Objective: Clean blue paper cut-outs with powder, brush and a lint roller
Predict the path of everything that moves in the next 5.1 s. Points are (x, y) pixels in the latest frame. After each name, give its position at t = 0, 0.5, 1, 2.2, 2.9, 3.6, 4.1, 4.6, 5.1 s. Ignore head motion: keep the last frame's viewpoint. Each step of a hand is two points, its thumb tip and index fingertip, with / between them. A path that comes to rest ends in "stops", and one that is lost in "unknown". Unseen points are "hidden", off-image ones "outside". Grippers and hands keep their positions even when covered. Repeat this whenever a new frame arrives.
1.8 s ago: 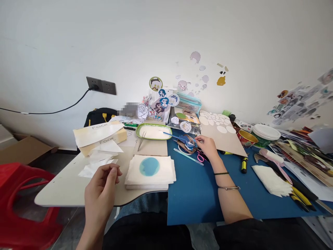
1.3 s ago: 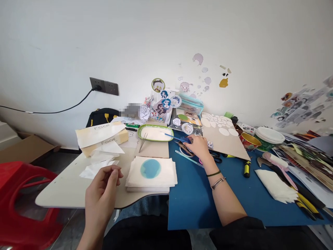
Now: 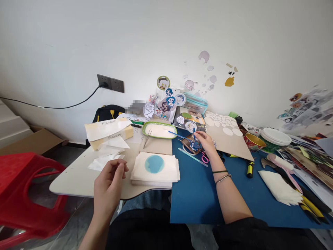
blue paper cut-out: (194, 137) (202, 138) (154, 211) outside (182, 225) (183, 208) (181, 204) (174, 213) (175, 207)
glossy white-backed sticker cut-out: hidden hidden hidden hidden hidden hidden hidden (184, 212) (181, 202)
left hand: (124, 164)/(125, 165) (120, 164)/(121, 164) (142, 174)/(167, 174) unknown
right hand: (194, 133)/(194, 133) (200, 136)/(201, 132) (160, 224)/(150, 204) (186, 244)/(159, 229) (202, 219)/(189, 232) (181, 225)/(173, 239) (179, 221)/(172, 236) (191, 216)/(183, 234) (178, 218)/(182, 233)

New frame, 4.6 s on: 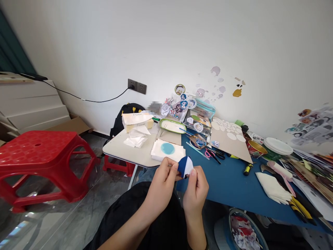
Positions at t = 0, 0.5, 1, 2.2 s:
blue paper cut-out: (183, 167) (184, 162) (167, 154) (169, 167)
glossy white-backed sticker cut-out: (189, 167) (188, 161) (195, 167) (196, 169)
left hand: (179, 162)/(177, 170) (179, 166)/(180, 169) (166, 150)/(168, 153) (170, 159)/(179, 160)
right hand: (193, 171)/(187, 180) (185, 168)/(186, 178) (203, 170)/(195, 177) (205, 166)/(203, 170)

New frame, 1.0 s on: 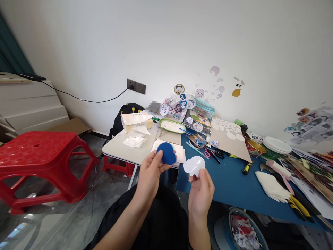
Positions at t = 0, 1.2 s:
blue paper cut-out: (166, 153) (169, 166)
left hand: (165, 149)/(167, 153) (169, 159)/(178, 159)
right hand: (202, 169)/(194, 177) (204, 165)/(202, 169)

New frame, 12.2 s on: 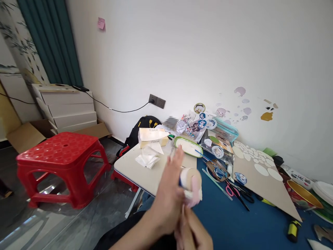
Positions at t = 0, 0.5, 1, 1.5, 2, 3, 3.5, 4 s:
blue paper cut-out: (181, 181) (183, 196) (158, 224) outside outside (180, 185) (197, 195) (216, 202)
pink lint roller: hidden hidden (181, 192) (213, 194) (217, 197) hidden hidden (214, 196)
left hand: (182, 190)/(184, 155) (179, 192)/(185, 158) (160, 178)/(178, 151) (137, 181)/(143, 180) outside (170, 197)/(186, 156) (190, 212)/(198, 160) (201, 224)/(207, 168)

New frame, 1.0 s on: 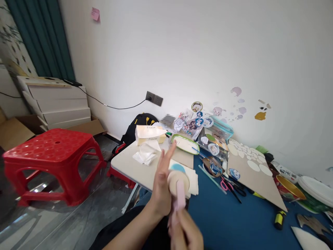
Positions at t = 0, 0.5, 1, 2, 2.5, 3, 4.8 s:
blue paper cut-out: (158, 215) (133, 243) outside (180, 177) (196, 186) (214, 192) (189, 187)
pink lint roller: (178, 185) (209, 186) (212, 189) hidden hidden (210, 188) (216, 179)
left hand: (159, 172)/(176, 146) (136, 176)/(141, 175) outside (170, 189)/(185, 151) (189, 202)/(196, 155) (199, 212)/(204, 162) (181, 175)/(186, 186)
right hand: (178, 209)/(171, 210) (203, 207)/(203, 195) (209, 213)/(208, 198) unknown

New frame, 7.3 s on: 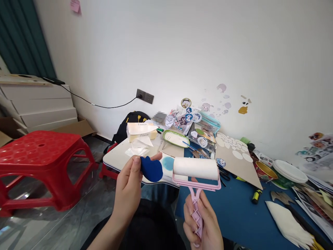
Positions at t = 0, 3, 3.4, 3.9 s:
left hand: (142, 158)/(147, 168) (162, 177)/(178, 159) (164, 188)/(177, 161) (168, 191)/(181, 162)

